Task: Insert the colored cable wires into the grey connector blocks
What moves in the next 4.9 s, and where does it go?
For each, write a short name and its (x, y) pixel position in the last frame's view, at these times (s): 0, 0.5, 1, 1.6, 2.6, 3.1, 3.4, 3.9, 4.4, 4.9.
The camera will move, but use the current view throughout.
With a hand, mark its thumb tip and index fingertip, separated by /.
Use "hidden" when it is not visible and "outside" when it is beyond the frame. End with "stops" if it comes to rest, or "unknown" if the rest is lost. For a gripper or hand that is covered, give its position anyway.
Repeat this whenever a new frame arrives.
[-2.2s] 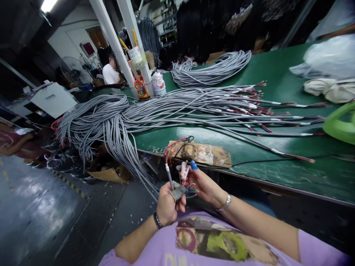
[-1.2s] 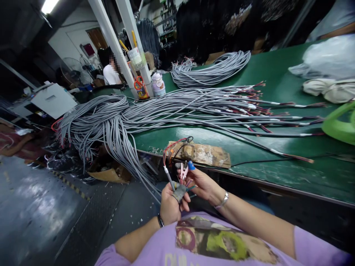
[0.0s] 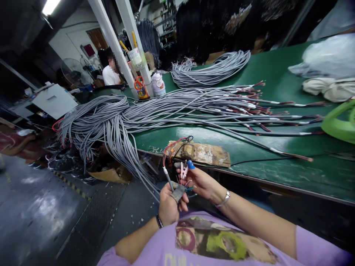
grey cable with colored wire ends: (169, 179) (170, 181) (181, 188) (174, 185) (171, 177) (174, 176) (170, 177) (168, 178) (173, 177) (169, 182)
left hand: (182, 184)/(180, 190) (182, 187)/(180, 193) (194, 195)/(189, 202) (185, 190)/(183, 196) (183, 186)/(181, 190) (187, 186)/(185, 189) (183, 186)/(180, 190) (182, 184)/(179, 189) (185, 183)/(183, 190) (182, 188)/(179, 193)
right hand: (185, 162)/(180, 167) (189, 166)/(183, 176) (186, 188)/(189, 191) (179, 188)/(184, 191) (185, 167)/(185, 177) (187, 163)/(183, 170) (190, 161)/(184, 172) (188, 163)/(182, 171) stops

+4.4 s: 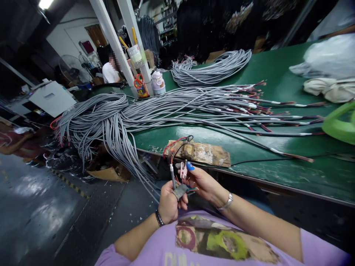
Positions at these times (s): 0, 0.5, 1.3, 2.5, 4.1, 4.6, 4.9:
grey cable with colored wire ends: (172, 177) (169, 182) (171, 177) (167, 177) (170, 186) (181, 190) (164, 182)
left hand: (185, 183)/(183, 189) (182, 188)/(179, 192) (182, 183)/(180, 188) (179, 182)/(178, 186) (179, 187)/(175, 190) (193, 198)/(187, 200) (175, 183)/(174, 188)
right hand: (186, 163)/(181, 168) (187, 162)/(183, 168) (185, 165)/(183, 169) (188, 162)/(183, 170) (190, 165)/(182, 174) (181, 191)/(183, 192) (187, 183)/(184, 184)

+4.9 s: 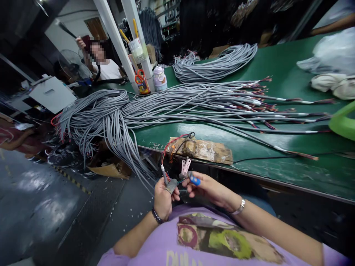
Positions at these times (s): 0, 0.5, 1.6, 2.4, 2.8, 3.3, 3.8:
grey cable with colored wire ends: (165, 178) (171, 182) (169, 176) (168, 179) (164, 177) (172, 175) (167, 176)
left hand: (176, 179)/(175, 184) (181, 185)/(180, 189) (181, 179)/(179, 183) (179, 181)/(177, 185) (177, 181)/(176, 184) (184, 180)/(183, 185) (180, 181)/(179, 187)
right hand: (188, 179)/(185, 181) (179, 181)/(180, 183) (187, 163)/(185, 171) (181, 180)/(182, 179) (191, 160)/(187, 170) (189, 159)/(184, 168) (188, 162)/(186, 169)

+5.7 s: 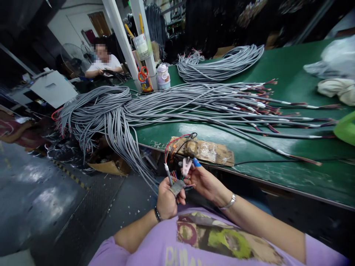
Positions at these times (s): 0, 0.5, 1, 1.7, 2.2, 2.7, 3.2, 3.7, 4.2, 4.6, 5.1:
grey cable with colored wire ends: (169, 175) (168, 182) (173, 180) (169, 181) (172, 180) (172, 184) (167, 180) (168, 183) (165, 176) (169, 173) (168, 180)
left hand: (181, 179)/(178, 183) (179, 180)/(176, 183) (183, 185)/(179, 186) (180, 181)/(177, 185) (184, 183)/(179, 184) (183, 188)/(180, 191) (177, 180)/(177, 188) (179, 183)/(180, 192) (179, 181)/(180, 188) (182, 179)/(183, 183) (181, 182)/(182, 189)
right hand: (193, 159)/(187, 166) (190, 162)/(184, 166) (188, 163)/(184, 165) (190, 162)/(188, 168) (190, 159)/(185, 164) (184, 181)/(183, 182) (187, 184)/(184, 181) (182, 181)/(184, 183) (187, 166)/(186, 173) (189, 160)/(182, 166) (195, 157)/(184, 167)

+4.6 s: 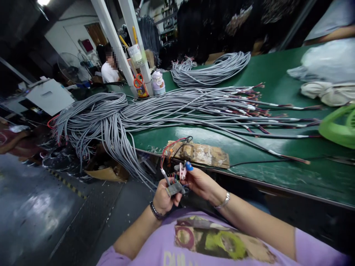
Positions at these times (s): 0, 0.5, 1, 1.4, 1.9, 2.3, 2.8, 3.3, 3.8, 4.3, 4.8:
grey cable with colored wire ends: (166, 178) (165, 185) (168, 185) (171, 185) (148, 185) (126, 191) (134, 196) (148, 218) (162, 216) (156, 212) (146, 220)
left hand: (180, 183)/(181, 188) (178, 187)/(180, 193) (179, 181)/(179, 189) (181, 186)/(180, 192) (160, 181)/(168, 180) (139, 184)/(146, 188) (145, 195)/(152, 205) (197, 216)/(194, 218) (215, 212)/(211, 215) (204, 203)/(200, 204) (204, 215)/(201, 216)
right hand: (185, 163)/(180, 170) (191, 160)/(181, 171) (188, 163)/(180, 170) (187, 160)/(180, 167) (192, 166)/(189, 172) (195, 178)/(195, 179) (183, 183)/(186, 187) (187, 217)/(183, 215) (210, 205)/(207, 201) (204, 196)/(202, 195) (192, 209)/(203, 210)

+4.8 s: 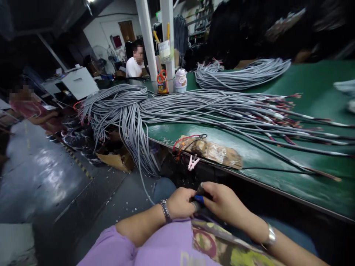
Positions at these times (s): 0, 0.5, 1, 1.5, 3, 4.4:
grey cable with colored wire ends: (149, 198) (157, 195) (157, 193) (157, 192) (158, 180) (154, 187)
left hand: (206, 206)/(202, 207) (199, 194)/(195, 199) (194, 187)/(192, 195) (192, 187)/(191, 195) (190, 178)/(189, 183) (196, 197)/(189, 204)
right hand: (196, 197)/(205, 200) (195, 187)/(199, 192) (194, 183)/(195, 187) (193, 183)/(195, 187) (196, 156)/(189, 161) (202, 182)/(201, 184)

